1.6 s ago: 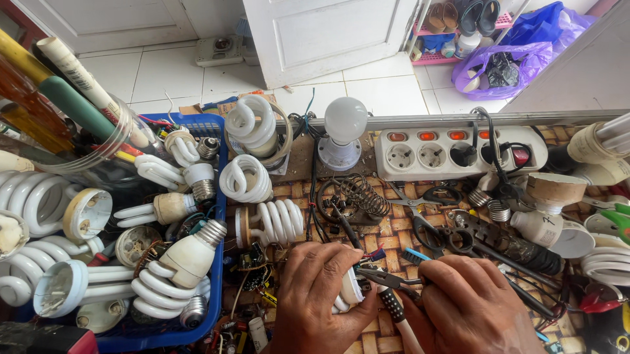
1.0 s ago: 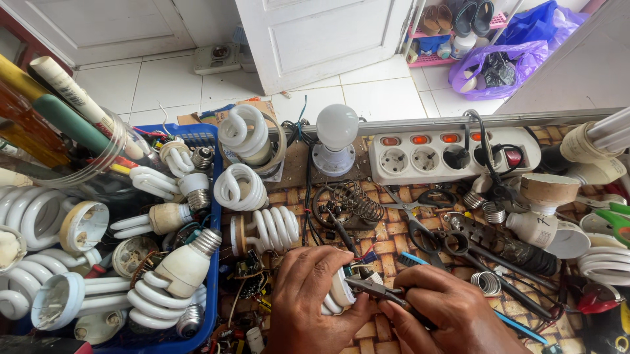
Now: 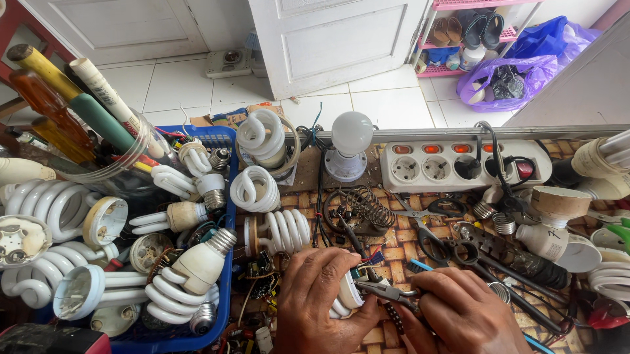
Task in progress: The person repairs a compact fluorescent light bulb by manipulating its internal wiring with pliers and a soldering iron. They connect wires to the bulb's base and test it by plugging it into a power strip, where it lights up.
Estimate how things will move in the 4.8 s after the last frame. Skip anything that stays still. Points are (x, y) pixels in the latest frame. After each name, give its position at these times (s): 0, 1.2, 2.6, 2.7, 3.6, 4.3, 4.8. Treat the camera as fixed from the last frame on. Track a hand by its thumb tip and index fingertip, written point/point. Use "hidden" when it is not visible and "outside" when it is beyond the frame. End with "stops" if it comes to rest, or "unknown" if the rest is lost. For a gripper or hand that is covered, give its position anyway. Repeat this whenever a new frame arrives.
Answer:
opened spiral CFL bulb with circuit board: (346, 293) (347, 292) (346, 292) (346, 293) (343, 259) (340, 265) (342, 267)
needle-nose pliers: (395, 295) (392, 292) (396, 292) (393, 295) (410, 249) (392, 262) (388, 263)
left hand: (373, 282)/(356, 257) (369, 282)/(359, 256) (368, 283)/(354, 254) (368, 280)/(356, 257) (368, 249)/(351, 224) (362, 253)/(347, 229) (364, 252)/(349, 231)
right hand: (397, 305)/(422, 311) (394, 304)/(415, 307) (399, 304)/(412, 301) (402, 305)/(411, 304) (405, 266)/(416, 268) (399, 276)/(403, 271) (395, 277)/(400, 272)

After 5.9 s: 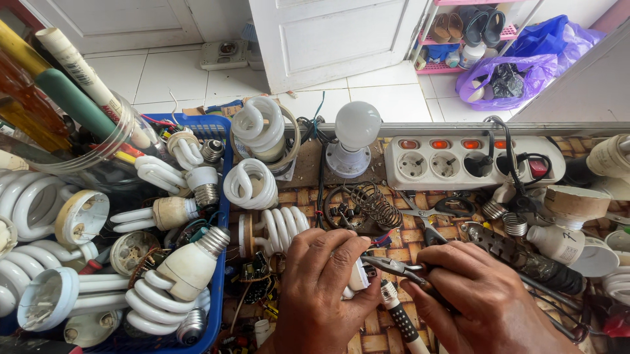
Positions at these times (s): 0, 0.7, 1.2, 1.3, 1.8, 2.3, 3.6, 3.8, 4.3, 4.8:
opened spiral CFL bulb with circuit board: (355, 276) (346, 271) (345, 273) (344, 273) (344, 278) (346, 277) (349, 280) (337, 270) (333, 269) (338, 273)
needle-nose pliers: (402, 269) (395, 271) (395, 271) (396, 270) (408, 258) (395, 270) (405, 267) (410, 266) (402, 267) (403, 274)
left hand: (377, 261)/(366, 241) (368, 262)/(355, 236) (369, 265)/(357, 237) (368, 266)/(356, 236) (370, 265)/(358, 240) (372, 268)/(356, 240) (377, 269)/(366, 245) (368, 261)/(348, 236) (363, 264)/(342, 233) (370, 276)/(349, 235)
right hand: (407, 283)/(430, 294) (401, 286)/(420, 285) (403, 288)/(413, 277) (406, 288)/(422, 280) (415, 272)/(431, 262) (404, 286)/(411, 276) (409, 280)/(424, 272) (416, 280)/(424, 273) (411, 282)/(422, 269) (412, 289)/(431, 286)

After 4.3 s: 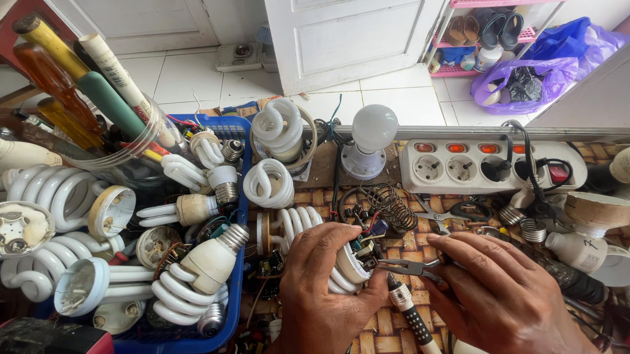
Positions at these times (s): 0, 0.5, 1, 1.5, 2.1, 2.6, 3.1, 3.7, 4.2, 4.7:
opened spiral CFL bulb with circuit board: (348, 267) (353, 271) (356, 278) (357, 279) (369, 289) (368, 285) (355, 280) (362, 283) stops
needle-nose pliers: (417, 268) (417, 275) (417, 282) (410, 294) (415, 288) (414, 288) (411, 296) (413, 302) (417, 287) (416, 293)
left hand: (378, 264)/(358, 232) (385, 276)/(365, 234) (384, 270)/(369, 243) (383, 267)/(365, 245) (395, 281)/(381, 253) (392, 278)/(378, 248) (385, 267)/(368, 245) (388, 275)/(372, 252) (397, 279)/(381, 251) (391, 276)/(377, 249)
right hand: (426, 284)/(437, 270) (427, 290)/(446, 288) (424, 295)/(451, 300) (419, 309)/(447, 307) (424, 301)/(442, 303) (420, 302)/(440, 301) (420, 313)/(440, 315) (424, 319)/(448, 321) (431, 298)/(457, 304) (434, 310)/(456, 311)

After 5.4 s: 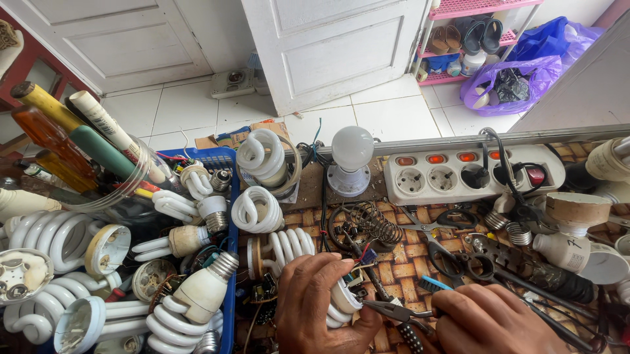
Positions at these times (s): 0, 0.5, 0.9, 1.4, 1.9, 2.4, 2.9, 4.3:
opened spiral CFL bulb with circuit board: (343, 300) (353, 301) (357, 304) (348, 299) stops
needle-nose pliers: (405, 315) (407, 311) (406, 305) (403, 309) (401, 303) (402, 308) (396, 303) (402, 302)
left hand: (365, 288)/(352, 265) (374, 305)/(359, 267) (381, 299)/(365, 270) (372, 290)/(356, 266) (376, 295)/(364, 271) (372, 289)/(358, 267) (367, 284)/(354, 265) (369, 298)/(360, 268)
right hand: (433, 325)/(447, 327) (421, 326)/(447, 331) (421, 318)/(440, 320) (421, 322)/(447, 325) (411, 317)/(436, 317) (408, 323)/(430, 330) (410, 317)/(431, 320) (417, 315)/(432, 304)

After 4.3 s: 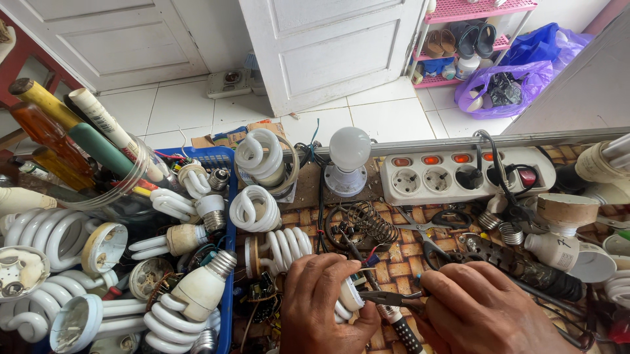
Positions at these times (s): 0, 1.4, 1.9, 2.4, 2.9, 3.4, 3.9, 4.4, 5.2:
opened spiral CFL bulb with circuit board: (348, 298) (345, 296) (346, 297) (352, 294) (348, 293) (341, 292) (347, 293) (357, 297) (335, 285)
needle-nose pliers: (397, 299) (398, 296) (395, 300) (410, 316) (400, 315) (400, 289) (397, 294) (421, 313) (444, 246)
left hand: (364, 295)/(356, 266) (368, 288)/(353, 262) (368, 287)/(353, 263) (378, 292)/(365, 272) (377, 293)/(359, 272) (365, 288)/(354, 258) (369, 284)/(357, 260) (374, 294)/(370, 272) (374, 291)/(350, 256)
right hand: (411, 312)/(426, 301) (404, 308)/(435, 319) (403, 313)/(426, 316) (410, 330)/(434, 340) (416, 319)/(460, 333) (406, 306)/(420, 299) (416, 308)/(428, 290) (413, 329)/(414, 336) (450, 264)/(472, 277)

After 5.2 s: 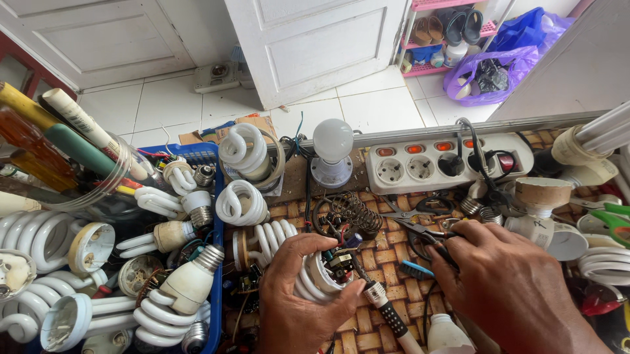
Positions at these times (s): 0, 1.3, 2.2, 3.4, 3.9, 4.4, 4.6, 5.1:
opened spiral CFL bulb with circuit board: (319, 275) (329, 267) (373, 282) (380, 296) (390, 307) (384, 327) (378, 319) (387, 336)
needle-nose pliers: (425, 234) (503, 259) (518, 242) stops
blue toothbrush: (419, 269) (419, 269) (424, 263) (495, 288) (477, 315) stops
black cable: (427, 305) (427, 305) (427, 305) (559, 348) outside outside outside (443, 309)
left hand: (357, 280)/(332, 247) (355, 262)/(342, 230) (406, 283)/(392, 256) (386, 278)/(404, 264) (391, 293)/(414, 273) (376, 311)/(412, 293) (369, 300)/(406, 282) (375, 318)/(420, 304)
right hand: (432, 250)/(453, 262) (451, 228)/(450, 226) (445, 281)/(433, 289) (461, 252)/(453, 255) outside (480, 289)/(428, 280) (455, 290)/(446, 276) outside

